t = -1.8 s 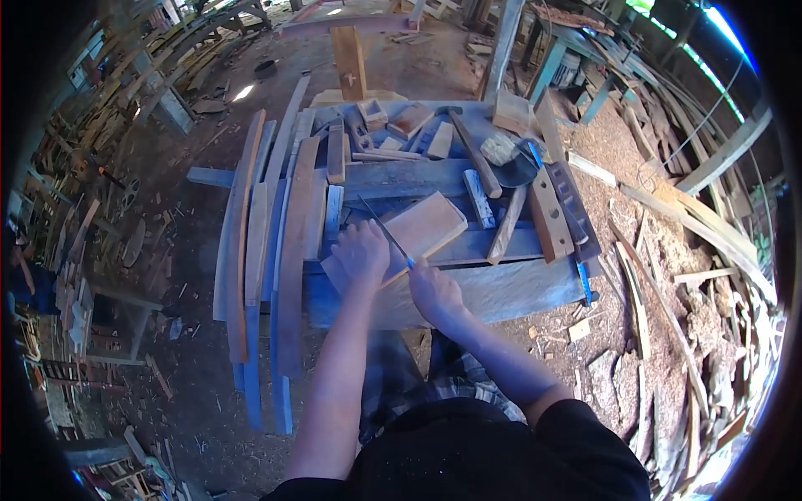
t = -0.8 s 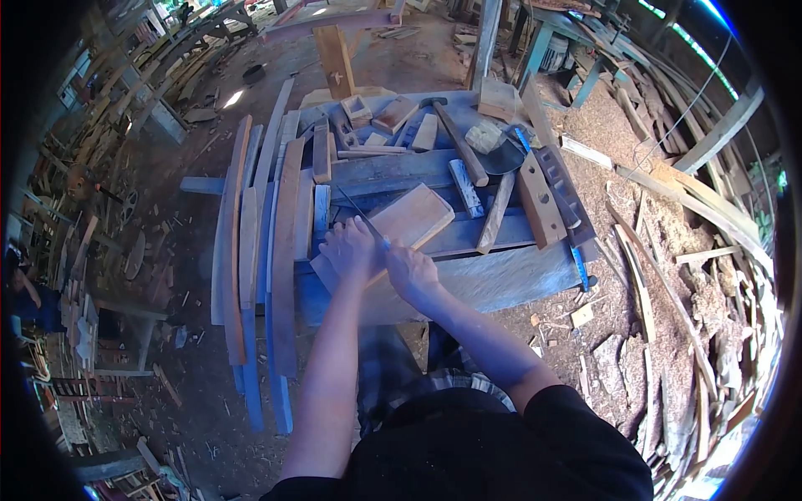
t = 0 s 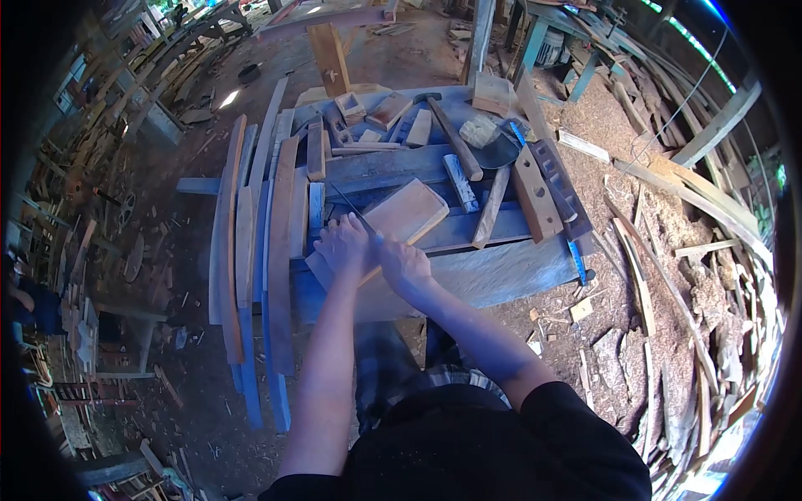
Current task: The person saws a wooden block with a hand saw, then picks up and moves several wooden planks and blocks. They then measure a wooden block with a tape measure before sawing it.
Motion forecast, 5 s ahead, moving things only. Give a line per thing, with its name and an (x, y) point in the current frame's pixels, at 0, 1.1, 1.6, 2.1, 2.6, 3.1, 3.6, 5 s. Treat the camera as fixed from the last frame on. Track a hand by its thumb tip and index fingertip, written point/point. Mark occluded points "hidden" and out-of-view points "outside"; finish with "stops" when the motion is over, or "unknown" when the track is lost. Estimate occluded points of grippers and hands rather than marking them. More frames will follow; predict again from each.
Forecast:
rectangular wooden block: (378, 233) (378, 236) (376, 235) (377, 235) (377, 238) (378, 238) (381, 238) (397, 233)
hand saw with blue handle: (362, 220) (395, 245) (375, 236) (375, 236) (365, 226) (356, 216) (363, 209) (419, 233)
left hand: (351, 216)/(346, 222) (351, 218)/(346, 223) (349, 217)/(344, 225) (348, 216)/(344, 223) (351, 220)/(348, 227) (352, 220)/(350, 229) (346, 214)/(341, 230) (380, 260)/(356, 232)
right hand: (389, 254)/(392, 251) (420, 284)/(431, 286) (396, 267)/(408, 268) (399, 266)/(405, 265) (385, 257)/(395, 257) (381, 249)/(387, 249) (377, 244)/(389, 245) (438, 278)/(446, 278)

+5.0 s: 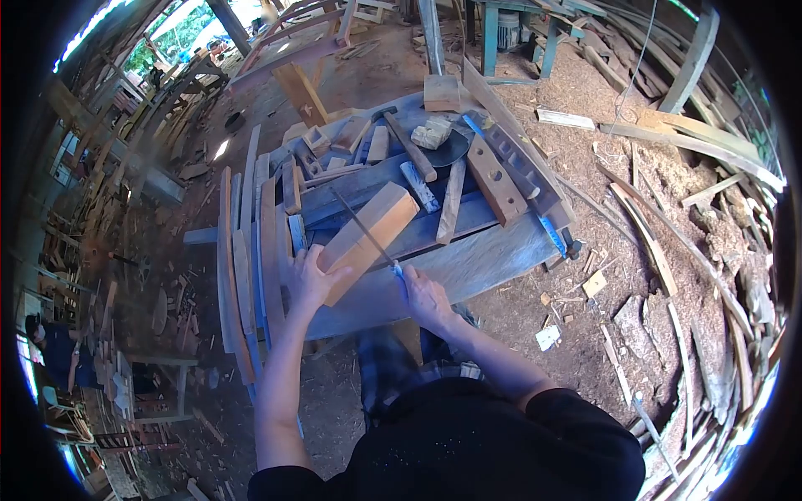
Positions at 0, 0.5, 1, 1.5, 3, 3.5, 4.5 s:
hand saw with blue handle: (375, 242) (354, 242) (357, 247) (367, 252) (357, 244) (360, 246) (345, 233)
left hand: (347, 272)/(323, 252) (364, 266)/(337, 240) (362, 266)/(334, 241) (358, 266)/(334, 244) (353, 262)/(332, 241) stops
right hand: (399, 279)/(409, 278) (379, 279)/(388, 276) (383, 281)/(391, 277) (395, 292)/(405, 290) (380, 274)/(391, 273) (385, 277)/(395, 277) (368, 263)/(378, 260)

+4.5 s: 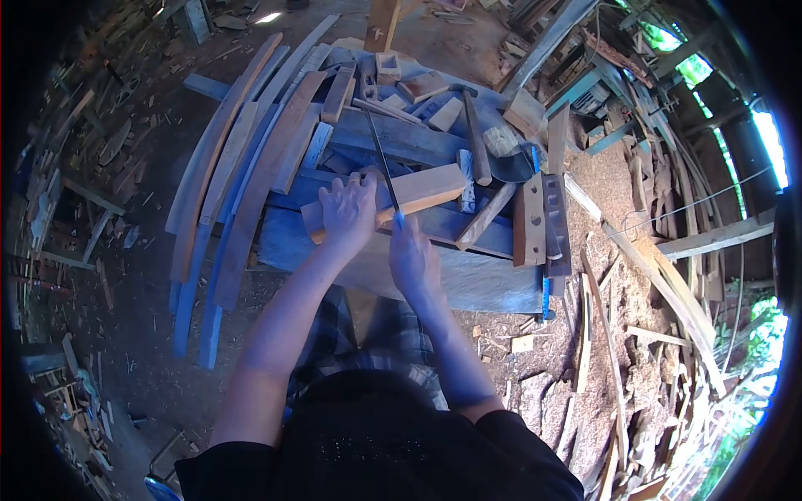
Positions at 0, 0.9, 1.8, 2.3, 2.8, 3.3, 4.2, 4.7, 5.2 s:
hand saw with blue handle: (390, 184) (395, 202) (388, 179) (389, 182) (395, 199) (391, 188) (390, 183) (404, 229) (410, 205)
right hand: (395, 230)/(405, 232) (404, 250)/(415, 255) (394, 226)/(405, 232) (397, 231)/(407, 235) (403, 249)/(412, 254) (398, 237)/(408, 243) (400, 235)/(408, 236) (413, 277)/(422, 278) (417, 258)/(425, 261)

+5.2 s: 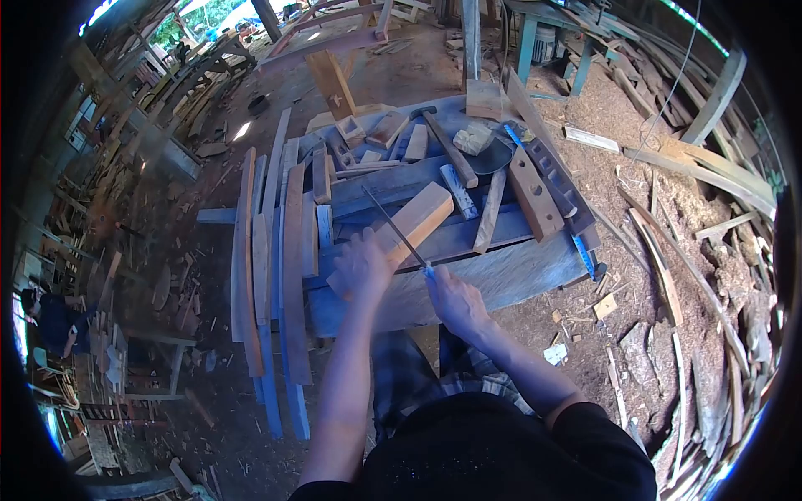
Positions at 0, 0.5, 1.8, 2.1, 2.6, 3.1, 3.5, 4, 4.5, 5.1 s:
hand saw with blue handle: (405, 240) (388, 235) (389, 236) (390, 236) (386, 231) (378, 224) (380, 226) (392, 240) (383, 229) (394, 241)
right hand: (431, 280)/(442, 280) (413, 268)/(423, 265) (417, 272)/(427, 270) (412, 270)/(422, 270) (409, 267)/(421, 268) (402, 259)/(413, 258) (405, 260)/(417, 261) (419, 275)/(430, 276) (406, 263)/(420, 263) (420, 276)/(431, 277)

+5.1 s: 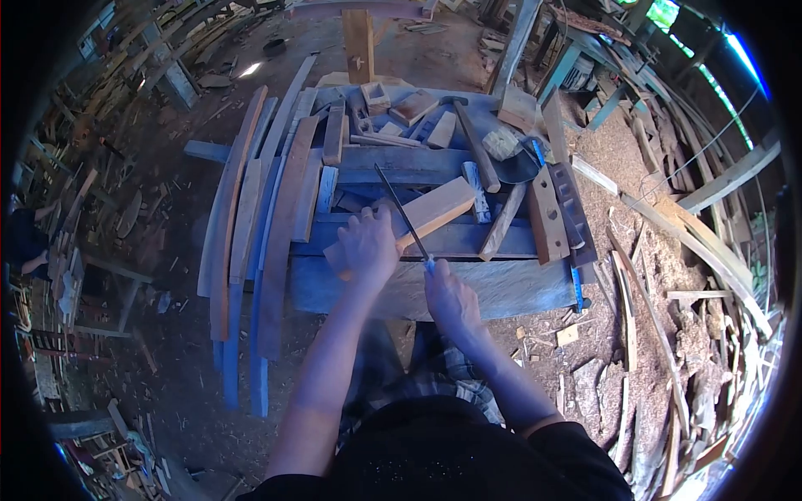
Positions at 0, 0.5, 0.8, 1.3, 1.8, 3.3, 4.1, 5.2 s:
hand saw with blue handle: (410, 228) (405, 217) (429, 254) (453, 252) (412, 226) (410, 226) (405, 215) (410, 222)
left hand: (395, 247)/(381, 212) (396, 246)/(382, 214) (396, 243)/(378, 213) (404, 230)/(382, 210) stops
right hand: (429, 272)/(439, 276) (420, 257)/(431, 260) (447, 301)/(456, 301) (466, 306)/(474, 304) (431, 272)/(439, 271) (426, 271)/(439, 273) (421, 257)/(434, 262) (426, 260)/(438, 268)

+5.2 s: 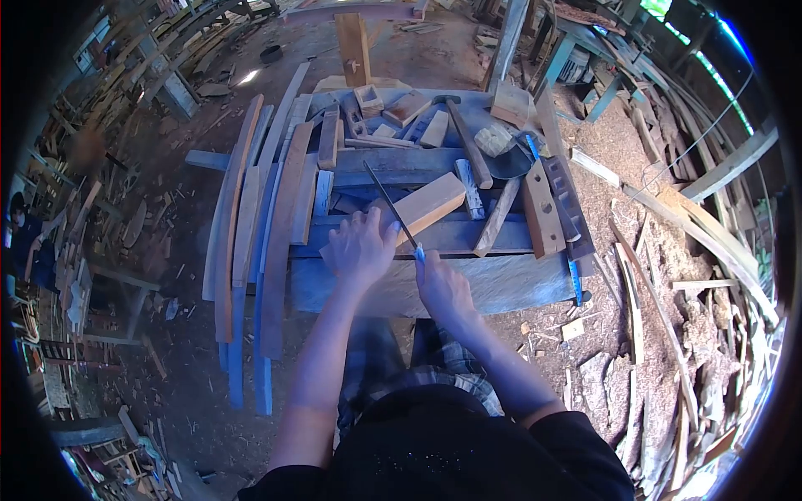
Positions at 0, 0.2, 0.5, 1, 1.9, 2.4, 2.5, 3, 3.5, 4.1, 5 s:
hand saw with blue handle: (401, 222) (389, 204) (394, 211) (391, 203) (399, 216) (400, 219) (397, 211) (401, 225) (459, 292) (395, 231) (386, 220)
left hand: (392, 224)/(373, 211) (394, 227)/(374, 212) (394, 226)/(375, 214) (395, 224)/(375, 212) (394, 222)/(374, 210) (385, 213)/(371, 212) (384, 210)/(372, 209) (380, 206)/(370, 206) (356, 200)/(350, 212) (364, 203)/(359, 213) (364, 204)/(359, 211)
right hand: (418, 258)/(430, 266) (406, 245)/(419, 250) (415, 251)/(427, 258) (407, 243)/(419, 248) (416, 254)/(426, 260) (420, 262)/(430, 268) (414, 254)/(426, 260) (418, 268)/(429, 272) (470, 337)/(479, 337) (407, 265)/(419, 268) (405, 254)/(413, 255)

